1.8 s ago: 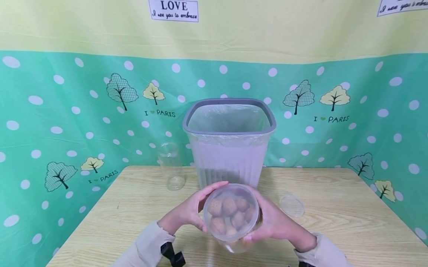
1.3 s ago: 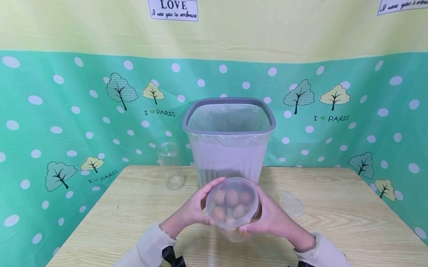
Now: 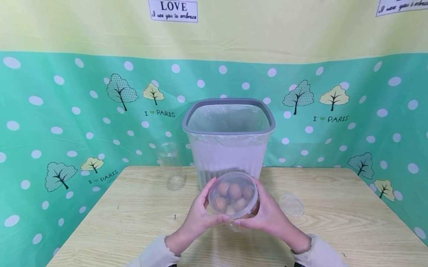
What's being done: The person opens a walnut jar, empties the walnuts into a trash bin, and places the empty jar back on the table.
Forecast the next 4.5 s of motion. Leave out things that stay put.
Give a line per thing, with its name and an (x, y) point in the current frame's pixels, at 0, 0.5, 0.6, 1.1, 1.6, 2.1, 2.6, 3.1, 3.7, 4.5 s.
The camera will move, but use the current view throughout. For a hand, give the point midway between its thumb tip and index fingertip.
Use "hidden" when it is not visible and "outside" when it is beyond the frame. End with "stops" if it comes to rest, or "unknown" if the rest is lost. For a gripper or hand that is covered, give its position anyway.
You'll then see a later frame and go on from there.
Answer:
wide clear plastic jar: (236, 204) (238, 203) (239, 203) (247, 204) (255, 206) (266, 204) (274, 202) (289, 194) (302, 178) (303, 150)
large translucent round lid: (233, 195) (227, 193) (225, 193) (209, 196) (193, 202) (181, 206) (180, 219) (182, 223) stops
bunch of walnuts: (233, 199) (235, 199) (237, 199) (244, 201) (253, 203) (264, 202) (272, 199) (287, 189) (300, 176) (301, 150)
left hand: (219, 197) (214, 195) (212, 195) (196, 199) (179, 206) (167, 209) (168, 219) (168, 217) (173, 180) (176, 129)
right hand: (237, 200) (239, 200) (240, 200) (249, 201) (257, 203) (268, 202) (277, 199) (294, 190) (307, 173) (310, 146)

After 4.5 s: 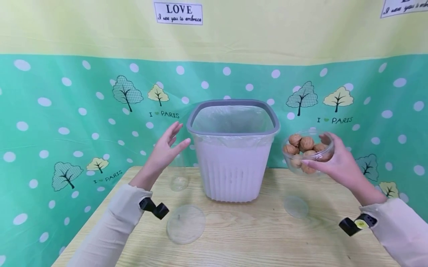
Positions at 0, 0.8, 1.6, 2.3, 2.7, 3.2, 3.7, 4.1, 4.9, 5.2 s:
wide clear plastic jar: (308, 151) (308, 144) (314, 136) (309, 118) (306, 110) (300, 103) (291, 96) (286, 91) (280, 90) (277, 91)
bunch of walnuts: (305, 151) (306, 144) (311, 135) (305, 119) (302, 112) (297, 105) (288, 98) (282, 94) (277, 93) (273, 92)
left hand: (181, 129) (195, 115) (196, 118) unknown
right hand: (314, 147) (313, 139) (319, 131) (312, 114) (310, 106) (303, 99) (291, 92) (288, 88) (282, 90) (278, 90)

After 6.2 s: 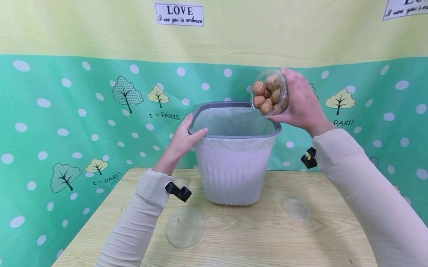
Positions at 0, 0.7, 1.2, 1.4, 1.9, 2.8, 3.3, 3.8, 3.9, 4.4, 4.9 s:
bunch of walnuts: (267, 95) (267, 96) (264, 97) (264, 98) (264, 104) (266, 103) (267, 104) (266, 103) (267, 103) (265, 102) (267, 106)

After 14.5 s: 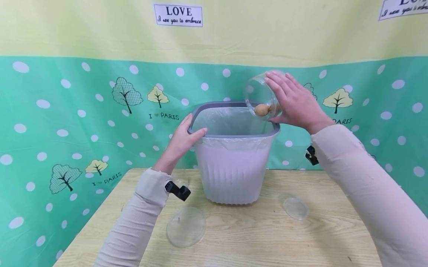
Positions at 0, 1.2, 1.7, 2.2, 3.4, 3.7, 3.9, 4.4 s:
wide clear plastic jar: hidden (265, 94) (266, 94) (266, 89) (300, 98) (303, 111) (305, 118) (303, 132)

